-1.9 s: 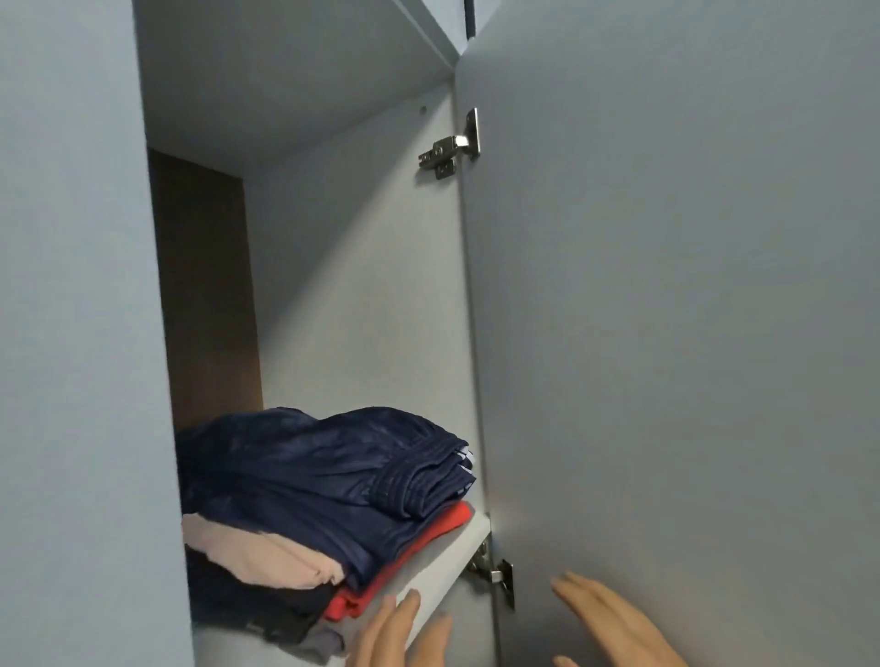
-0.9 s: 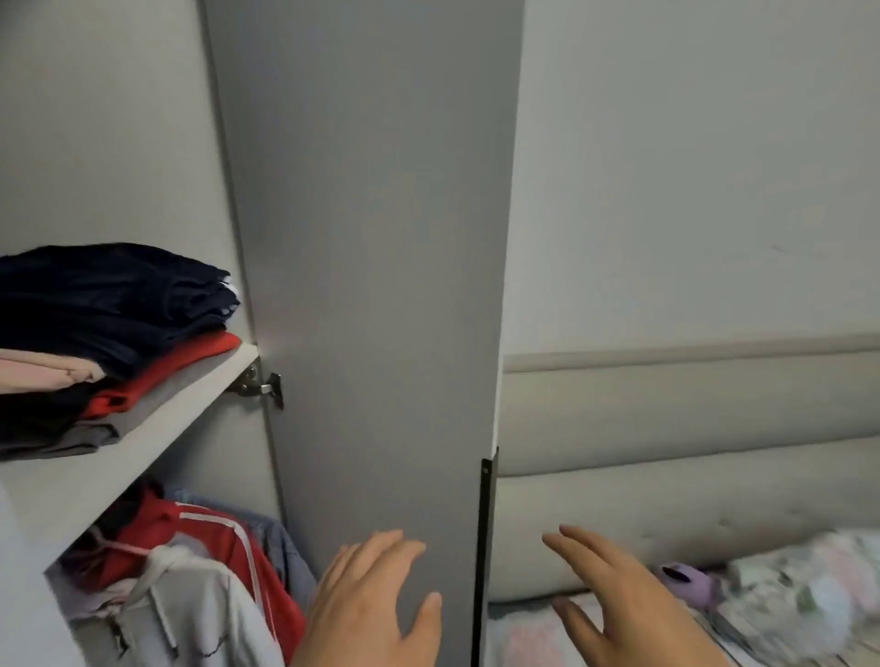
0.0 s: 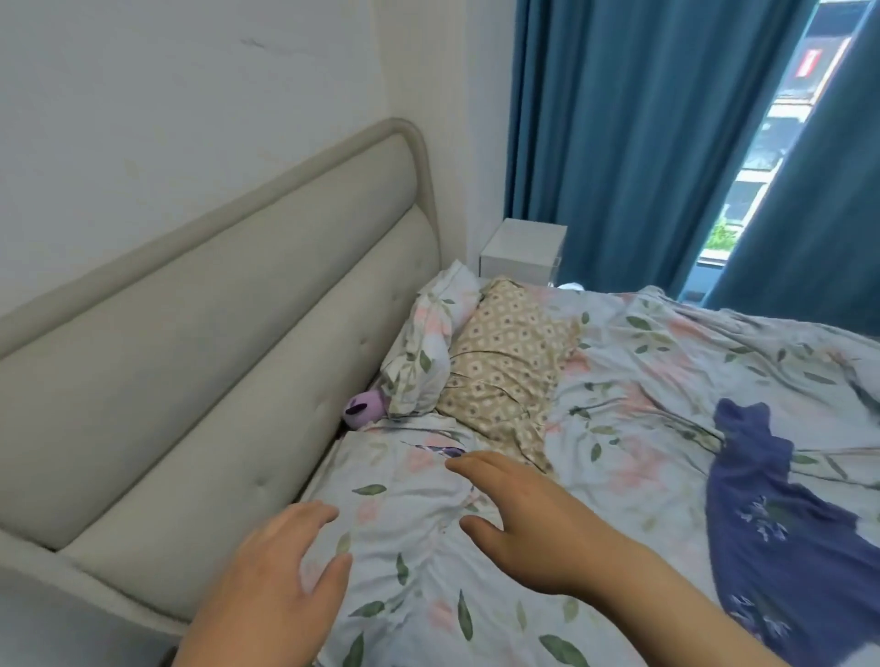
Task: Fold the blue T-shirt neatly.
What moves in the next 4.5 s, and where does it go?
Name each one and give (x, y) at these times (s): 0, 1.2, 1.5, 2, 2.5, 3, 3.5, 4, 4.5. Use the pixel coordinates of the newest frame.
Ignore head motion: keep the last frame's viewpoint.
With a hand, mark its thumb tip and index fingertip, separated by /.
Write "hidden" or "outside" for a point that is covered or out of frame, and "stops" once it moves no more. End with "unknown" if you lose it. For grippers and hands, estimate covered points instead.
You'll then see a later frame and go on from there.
blue embroidered T-shirt: (784, 550) (784, 550) (784, 550) (784, 550) (784, 550) (784, 550) (792, 560) (755, 561) (867, 651)
left hand: (348, 556)/(343, 507) (790, 623)/(796, 566) outside outside outside outside outside outside outside
right hand: (458, 509)/(439, 451) outside outside outside outside outside outside (874, 576)/(875, 575) outside

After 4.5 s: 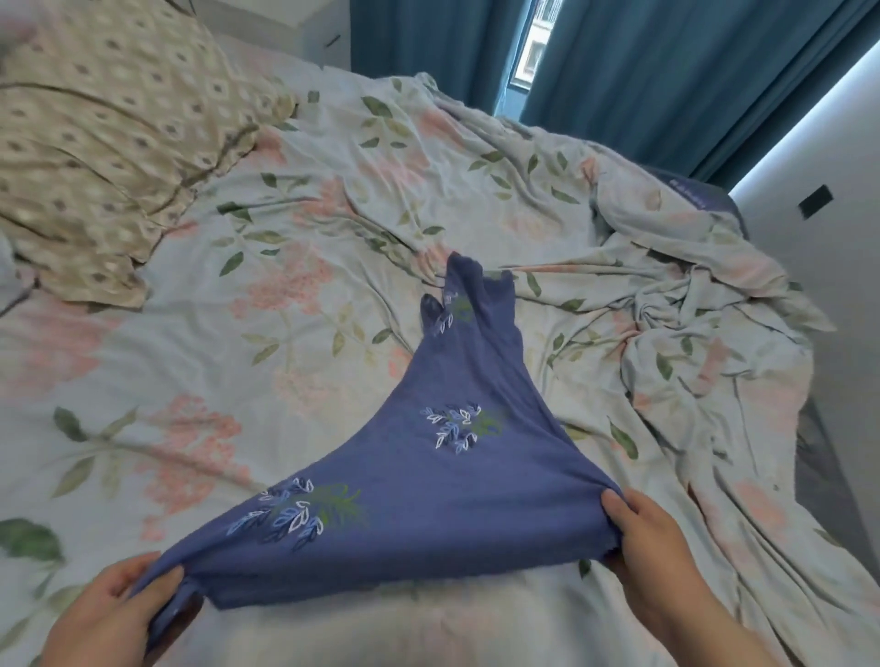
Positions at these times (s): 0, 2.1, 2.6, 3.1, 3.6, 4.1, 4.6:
blue embroidered T-shirt: (454, 474) outside (157, 503) (54, 523) (54, 523) (13, 493) outside
left hand: (182, 567)/(186, 547) outside unknown
right hand: (599, 497)/(591, 515) (214, 314)/(195, 317) (363, 416)/(361, 419) (65, 518)/(56, 471) outside outside outside

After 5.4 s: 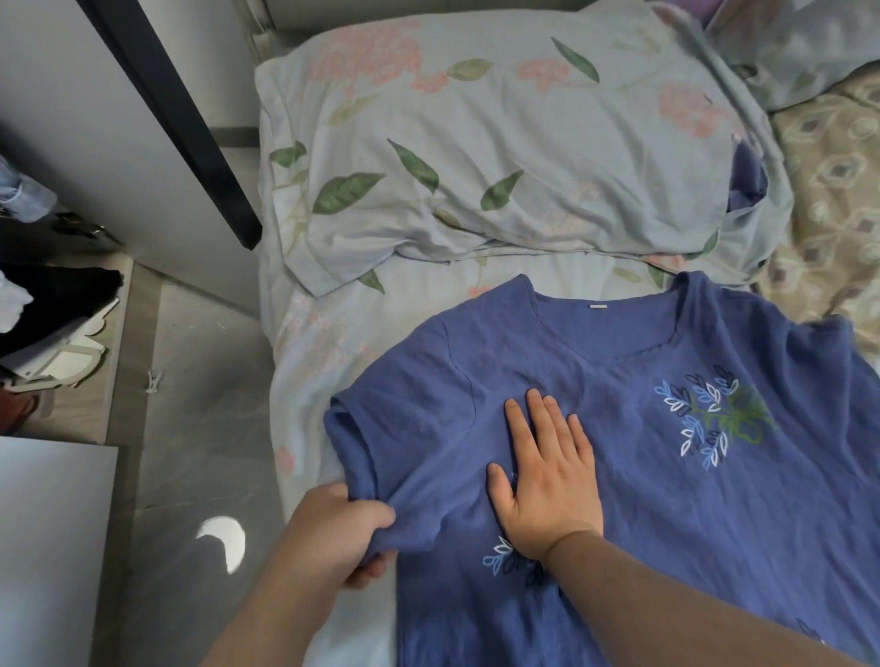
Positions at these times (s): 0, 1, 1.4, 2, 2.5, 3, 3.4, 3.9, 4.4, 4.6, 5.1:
blue embroidered T-shirt: (639, 516) (637, 510) (642, 506) (750, 541) (719, 526) (728, 515) (773, 494) (739, 498) (782, 497) (764, 501) (655, 512)
left hand: (389, 507)/(386, 517) (376, 440)/(370, 413) (399, 430)/(391, 392) (473, 443)/(506, 364) (694, 431)/(691, 381) (739, 420)/(699, 355) (727, 420)/(685, 364) (720, 420)/(680, 365) (725, 421)/(687, 360) (739, 420)/(702, 350) (695, 369)/(709, 360)
right hand: (495, 462)/(514, 407) (493, 466)/(513, 409) (493, 464)/(512, 407) (601, 442)/(590, 397) (863, 410)/(870, 392) (832, 407)/(834, 420) outside/(869, 379) outside/(867, 426) outside outside (723, 447)/(724, 380)

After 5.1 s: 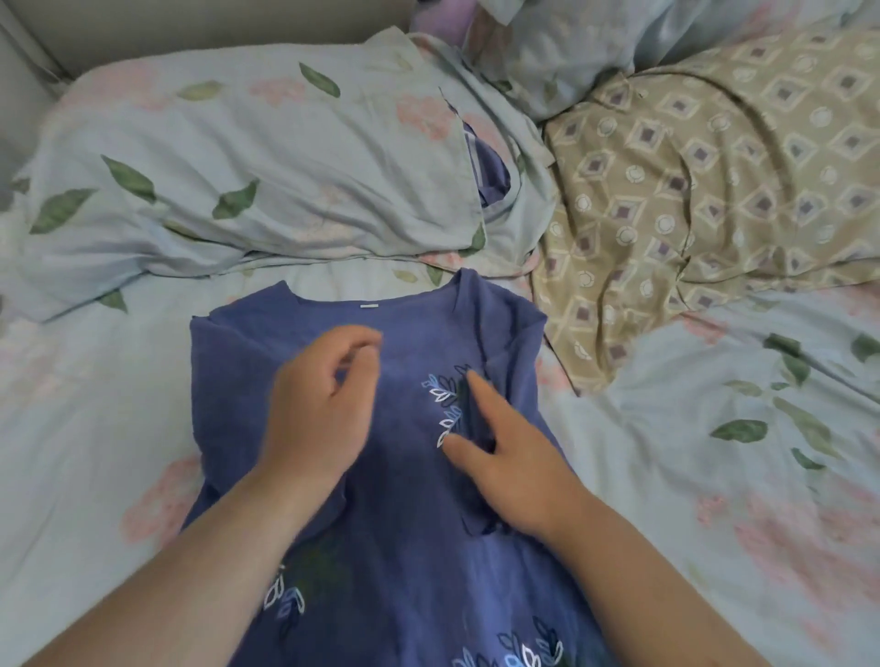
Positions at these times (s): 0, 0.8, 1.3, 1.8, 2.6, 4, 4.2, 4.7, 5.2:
blue embroidered T-shirt: (392, 516) (401, 490) (390, 497) (401, 493) (391, 483) (397, 485) (396, 491) (389, 549) (383, 665)
left hand: (369, 349)/(390, 339) (309, 386)/(281, 356) (308, 387)/(279, 355) (308, 387)/(279, 355) (307, 389)/(282, 357) (308, 385)/(281, 345) (307, 380)/(282, 340) (267, 363)/(241, 321) (223, 427)/(219, 435)
right hand: (444, 433)/(451, 364) (528, 392)/(522, 398) (516, 431)/(511, 429) (607, 399)/(596, 406) (447, 348)/(425, 336) (461, 384)/(463, 356) (499, 315)/(498, 277) (516, 331)/(506, 321) (525, 414)/(539, 424)

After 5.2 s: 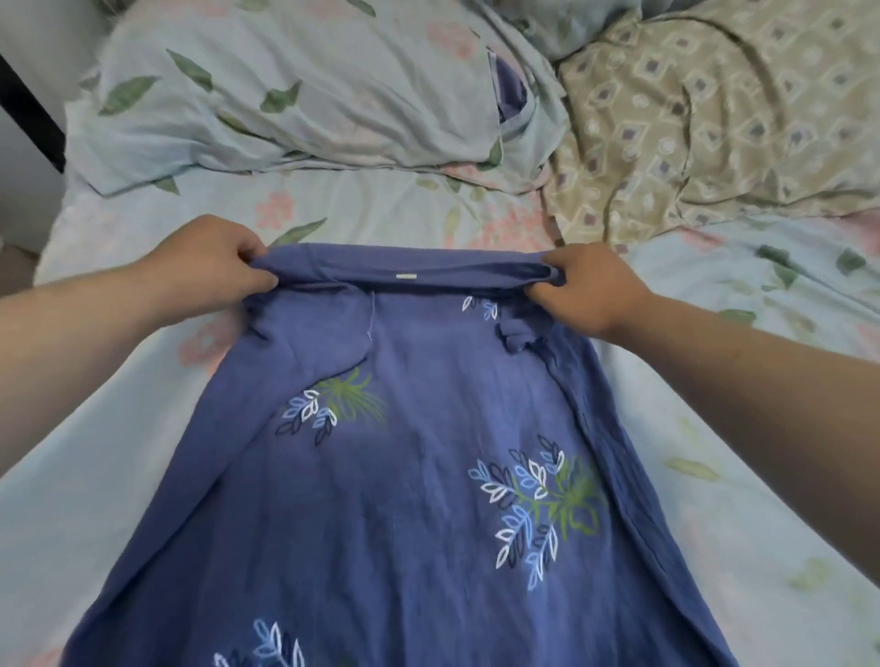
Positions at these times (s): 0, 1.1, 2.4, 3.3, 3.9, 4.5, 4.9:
blue embroidered T-shirt: (406, 474) outside outside outside outside outside outside
left hand: (267, 281)/(265, 281) outside (120, 666)/outside outside outside (719, 583)/(624, 510) (610, 604)/(611, 599)
right hand: (536, 283)/(549, 294) (677, 642)/outside (655, 594)/(684, 638) (682, 648)/outside outside outside outside

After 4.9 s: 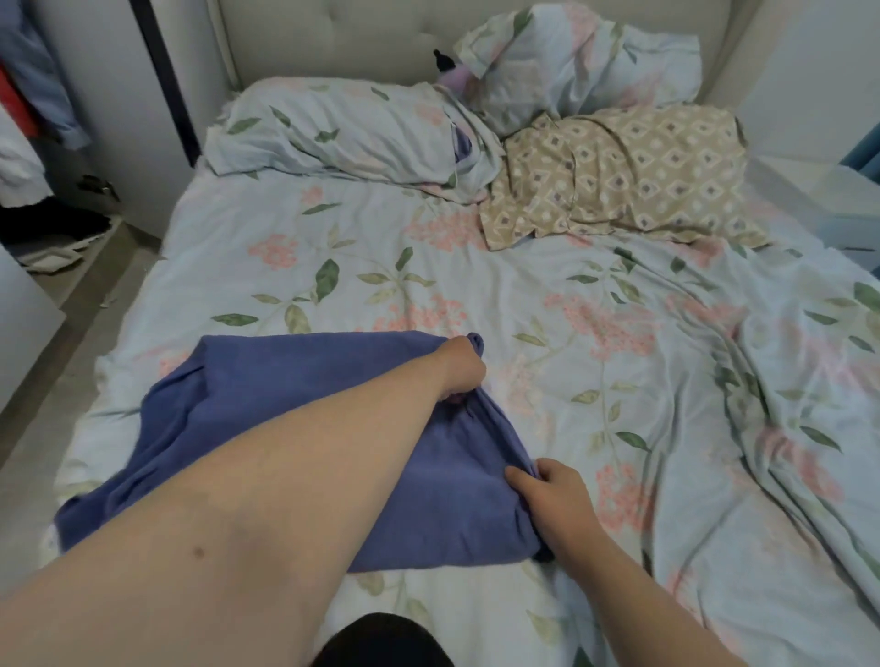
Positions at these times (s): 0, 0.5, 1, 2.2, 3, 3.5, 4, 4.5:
blue embroidered T-shirt: (316, 392) (237, 407) (233, 465) (205, 521) (235, 485) (235, 485) (224, 475) (196, 482)
left hand: (455, 371)/(460, 380) (217, 335)/(221, 336) (133, 493)/(109, 519) (51, 395)/(121, 386) (214, 463)/(190, 405) (226, 434)/(201, 380) (122, 584)/(81, 570) (56, 584)/(60, 567)
right hand: (509, 471)/(536, 490) (187, 475)/(205, 469) (284, 473)/(284, 481) (269, 390)/(245, 380) (257, 422)/(262, 380) (247, 414)/(270, 369) (305, 490)/(310, 487) (309, 524)/(289, 519)

